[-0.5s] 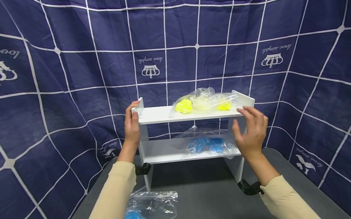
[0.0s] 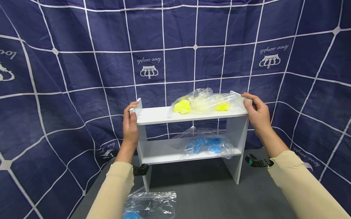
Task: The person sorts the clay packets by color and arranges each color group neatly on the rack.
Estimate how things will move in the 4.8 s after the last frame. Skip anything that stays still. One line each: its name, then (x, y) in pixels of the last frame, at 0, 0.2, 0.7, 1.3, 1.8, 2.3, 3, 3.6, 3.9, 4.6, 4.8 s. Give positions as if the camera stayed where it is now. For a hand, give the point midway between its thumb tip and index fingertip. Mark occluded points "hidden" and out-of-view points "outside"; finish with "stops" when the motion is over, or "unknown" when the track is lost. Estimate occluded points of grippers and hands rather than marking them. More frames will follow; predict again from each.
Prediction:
clear bag with smooth blue clay disc: (132, 215) (132, 215) (132, 215) (132, 215) (132, 215) (130, 215) (127, 215) (133, 200) (146, 182) (163, 143) (165, 142)
left hand: (131, 109) (130, 110) (129, 110) (130, 153) (126, 214) unknown

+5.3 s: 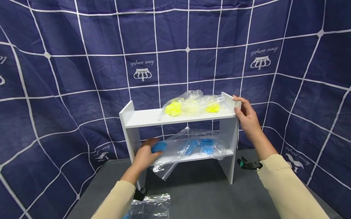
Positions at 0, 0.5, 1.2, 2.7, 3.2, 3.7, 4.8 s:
clear bag with blue clay lump: (147, 209) (147, 209) (147, 209) hidden hidden (146, 217) (129, 176)
left hand: (158, 147) (158, 148) (142, 178) unknown

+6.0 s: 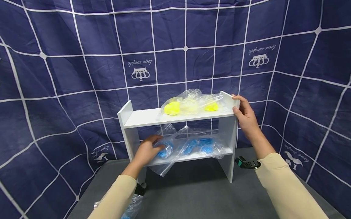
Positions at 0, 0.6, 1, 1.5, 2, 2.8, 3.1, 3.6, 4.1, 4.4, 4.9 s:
clear bag with blue clay lump: (128, 213) (128, 213) (128, 213) (128, 213) (128, 213) (128, 213) (129, 214) (128, 215) (128, 214) (127, 208) (133, 173)
left hand: (161, 143) (157, 141) (155, 150) (137, 175) (125, 206) outside outside outside outside (127, 214) (134, 176)

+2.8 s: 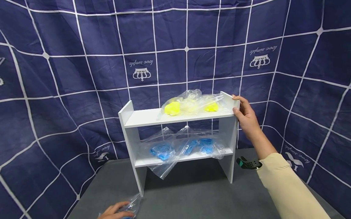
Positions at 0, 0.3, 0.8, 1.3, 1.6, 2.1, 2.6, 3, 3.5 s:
clear bag with blue clay lump: (128, 212) (129, 213) (128, 214) (128, 212) (127, 206) (134, 171) (157, 147) (160, 142) hidden
left hand: outside outside outside outside (127, 212) (134, 175) (157, 148) (159, 141) unknown

